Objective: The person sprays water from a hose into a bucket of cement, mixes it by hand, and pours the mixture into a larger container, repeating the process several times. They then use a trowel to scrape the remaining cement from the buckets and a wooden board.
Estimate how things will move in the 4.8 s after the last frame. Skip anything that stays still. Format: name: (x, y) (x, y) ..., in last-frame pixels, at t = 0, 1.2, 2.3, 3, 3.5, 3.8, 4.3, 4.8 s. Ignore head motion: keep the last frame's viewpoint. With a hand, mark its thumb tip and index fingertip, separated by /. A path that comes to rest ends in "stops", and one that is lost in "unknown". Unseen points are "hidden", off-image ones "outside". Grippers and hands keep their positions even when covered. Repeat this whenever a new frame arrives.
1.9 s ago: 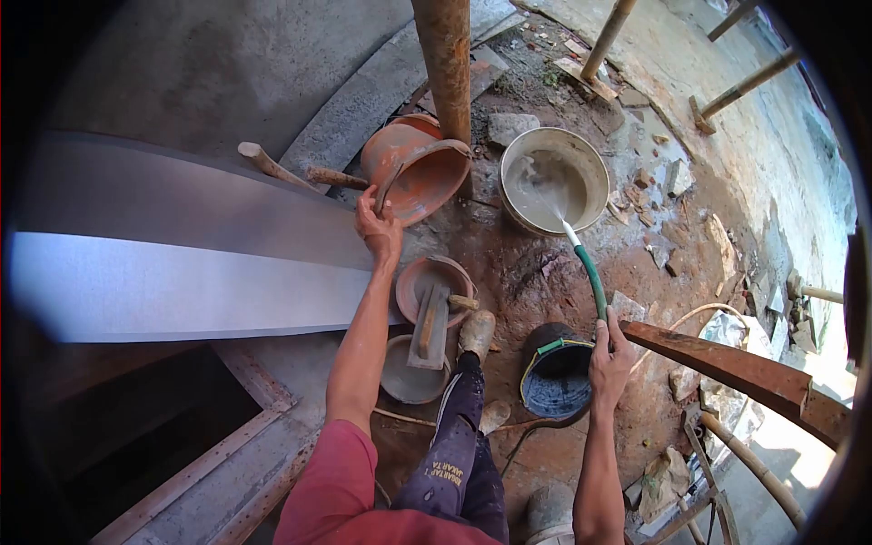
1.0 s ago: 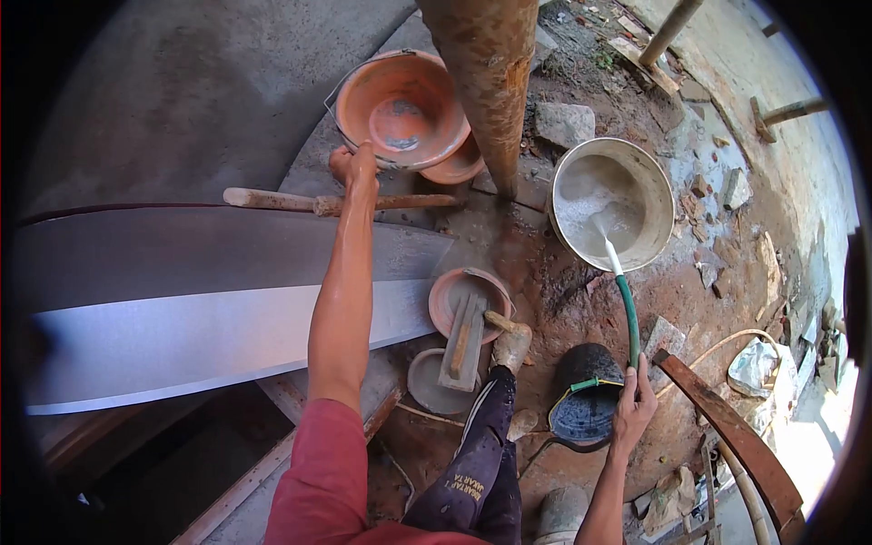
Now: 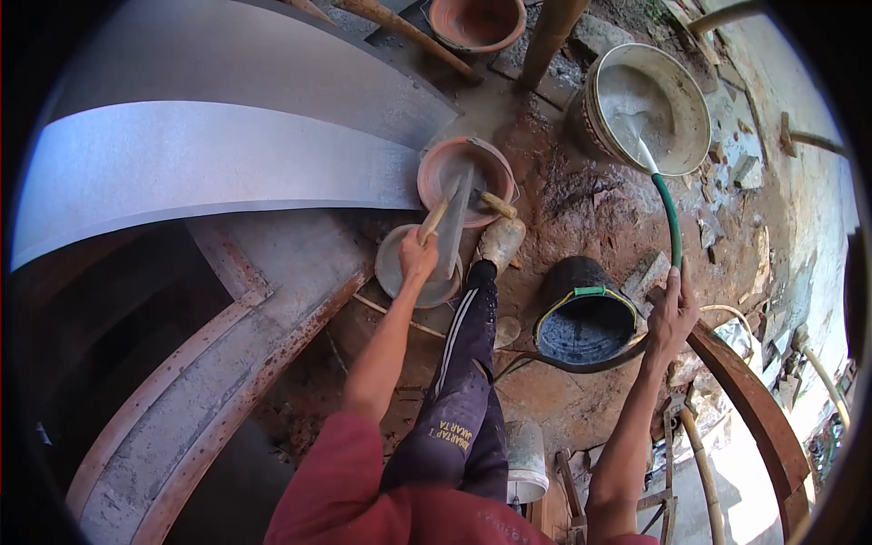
green hose with white nozzle: (673, 219) (671, 225) (690, 288) (707, 309) (696, 280) (694, 269) (686, 260) (683, 269)
rectangular plastering float: (451, 222) (538, 205) stops
wooden-handled pointed trowel: (488, 199) (492, 206) (572, 154) (643, 105) (611, 93) (603, 107) (594, 96) (594, 115)
left hand: (433, 232)/(425, 225) (497, 202)/(502, 206) (568, 208)/(556, 195) (646, 117)/(628, 121) (619, 97)/(602, 108) (617, 109)/(607, 98) (601, 103)/(597, 100) (611, 111)/(602, 101)
right hand: (675, 267)/(681, 256) (673, 281)/(680, 269) (678, 357)/(690, 340) (684, 382)/(693, 362) (680, 361)/(691, 343) (684, 349)/(694, 331) (678, 339)/(691, 322) (674, 343)/(686, 327)

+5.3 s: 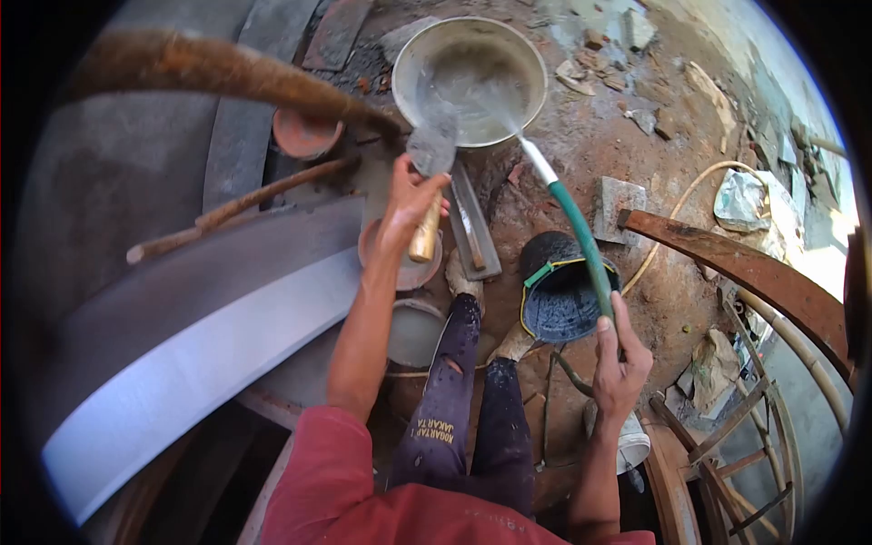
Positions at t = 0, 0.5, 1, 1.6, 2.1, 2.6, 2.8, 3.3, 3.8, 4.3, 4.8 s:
green hose with white nozzle: (586, 243) (596, 253) (608, 258) (602, 286) (571, 340) (511, 375) (511, 380) (529, 366) (502, 362) (518, 351) (526, 322)
orange plastic bucket: (403, 255) (403, 255) (404, 225) (349, 204) (369, 195) (388, 185) (396, 187) (393, 183) (378, 203) (333, 196) (283, 156)
wooden-handled pointed trowel: (431, 181) (512, 234) stops
left hand: (450, 176)/(420, 155) (467, 254)/(453, 254) (396, 238)/(387, 234) (361, 232)/(360, 218) (359, 228)/(340, 222) (387, 224)/(370, 220) (389, 227)/(374, 223) (383, 229)/(371, 227) (382, 229)/(372, 228) (347, 251)/(346, 247) (286, 205)/(282, 205)
right hand: (607, 317)/(618, 289) (620, 332)/(631, 304) (629, 364)/(647, 335) (619, 363)/(634, 335) (598, 415)/(611, 388) (553, 430)/(557, 405) (550, 430)/(555, 405) (562, 418)/(566, 393) (547, 422)/(551, 396) (554, 404)/(559, 378) (563, 383)/(570, 356)

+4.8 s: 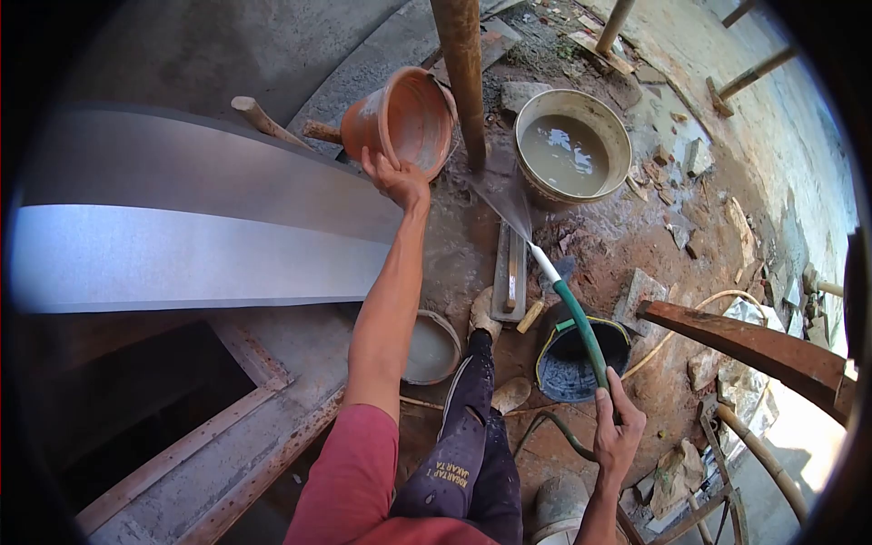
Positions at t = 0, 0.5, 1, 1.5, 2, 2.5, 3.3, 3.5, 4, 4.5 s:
green hose with white nozzle: (585, 327) (599, 307) (606, 295) (635, 303) (639, 284) (639, 273) (643, 257) (638, 249) (627, 256) (643, 309)
orange plastic bucket: (402, 125) (394, 93) (416, 123) stops
cement-coated orange bucket: (426, 347) (426, 347) (426, 347) (425, 340) (443, 268) (469, 198) (584, 112) (568, 86) (568, 79) (583, 105)
left hand: (398, 159)/(397, 155) (396, 103)/(380, 117) (407, 365)/(404, 381) (427, 366)/(418, 360) (435, 299)/(424, 287) (443, 228)/(436, 217) (555, 97)/(539, 79) (563, 87)/(560, 72) (557, 87)/(566, 81) (560, 107)/(556, 85)
right hand: (603, 389)/(613, 367) (618, 368)/(625, 347) (619, 352)/(629, 336) (646, 382)/(658, 362) (643, 351)/(654, 333) (640, 326)/(652, 311) (642, 309)/(649, 293) (637, 301)/(645, 282) (622, 307)/(630, 290) (627, 373)/(637, 354)

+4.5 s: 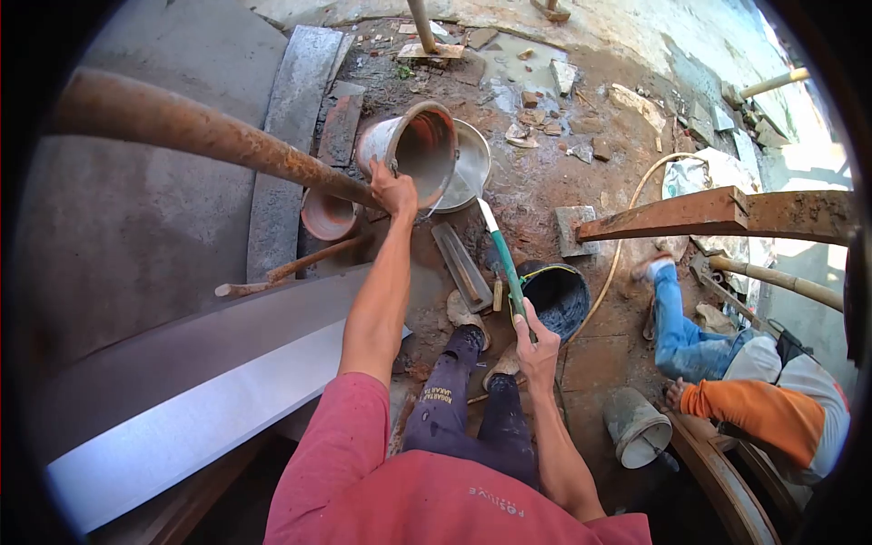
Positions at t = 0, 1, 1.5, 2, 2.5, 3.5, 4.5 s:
green hose with white nozzle: (510, 270) (447, 317) (437, 295) (429, 304) (428, 307) (427, 297) (432, 328)
cement-coated orange bucket: (411, 155) (394, 263) (399, 257) (405, 258) (403, 275) stops
left hand: (397, 172)/(386, 159) (401, 279)/(389, 289) (411, 277)/(396, 288) (406, 281)/(402, 286) (414, 294)/(397, 300) (380, 267)/(369, 268) (399, 302)/(381, 298)
right hand: (521, 314)/(527, 297) (471, 345)/(472, 327) (460, 314)/(460, 301) (453, 323)/(451, 308) (453, 326)/(450, 311) (454, 319)/(448, 303) (456, 348)/(448, 333)

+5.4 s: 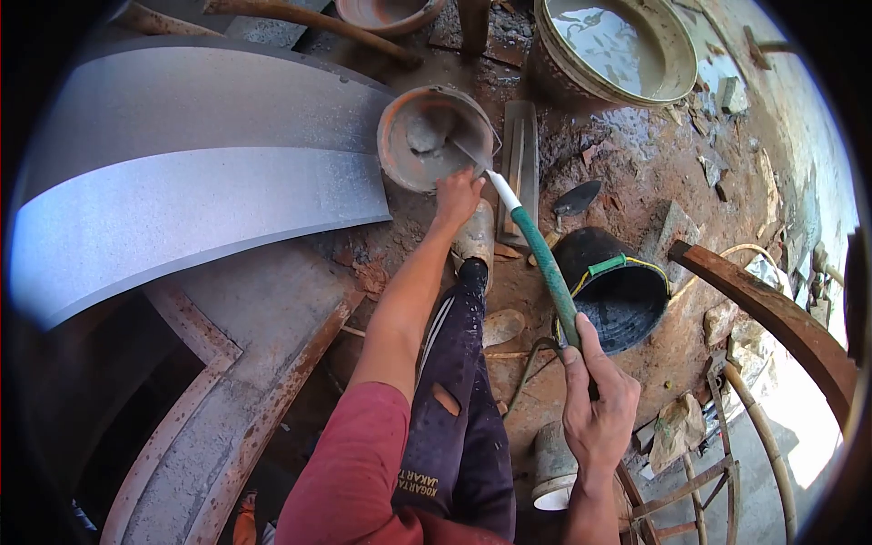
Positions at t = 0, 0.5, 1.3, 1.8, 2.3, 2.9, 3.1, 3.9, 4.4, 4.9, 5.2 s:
green hose with white nozzle: (549, 268) (553, 263) (542, 271) (501, 294) (518, 286) (504, 211) (513, 198) (515, 208) (497, 243) (508, 254) (524, 229)
left hand: (480, 176)/(471, 167) (476, 160)/(471, 158) (485, 151)/(484, 145) (431, 189)/(432, 186) (447, 192)/(448, 185) (439, 170)/(428, 169) (442, 159)/(429, 156) (470, 168)/(467, 174) (449, 195)/(451, 192) (455, 201)/(453, 187) (482, 153)/(481, 159)
right hand: (573, 355)/(582, 318) (575, 359)/(590, 319) (565, 361)/(576, 321) (525, 371)/(530, 335) (537, 365)/(546, 329) (526, 291)/(536, 242) (537, 274)/(545, 226) (539, 285)/(542, 250) (520, 322)/(526, 280) (531, 329)/(537, 291) (548, 310)/(555, 276)

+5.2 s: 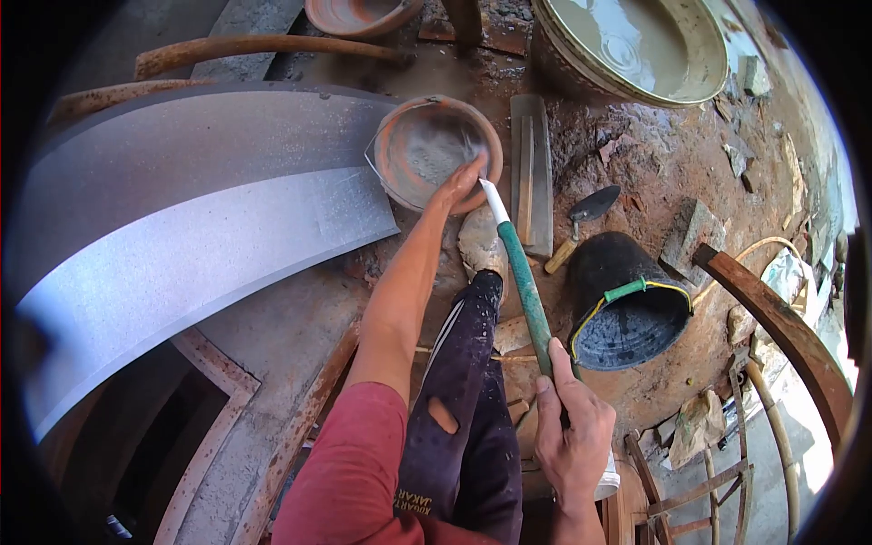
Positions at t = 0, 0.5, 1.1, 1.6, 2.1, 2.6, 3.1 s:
green hose with white nozzle: (526, 286) (504, 249) (510, 241) (507, 246) (521, 247) (555, 264) (613, 300)
cement-coated orange bucket: (437, 154) (437, 154) (437, 154) (437, 154) (434, 153) (426, 109) (438, 109)
left hand: (488, 158)/(489, 162) (432, 101)/(440, 99) (447, 167)/(440, 163) (442, 178)/(435, 169) (445, 200)/(436, 189) (429, 143)/(438, 130) (378, 76)/(385, 86)
right hand: (548, 379)/(559, 341) (527, 350)/(540, 298) (533, 335)/(545, 284) (530, 336)/(541, 287) (537, 335)/(550, 292) (564, 374)/(586, 331) (612, 405)/(629, 368)

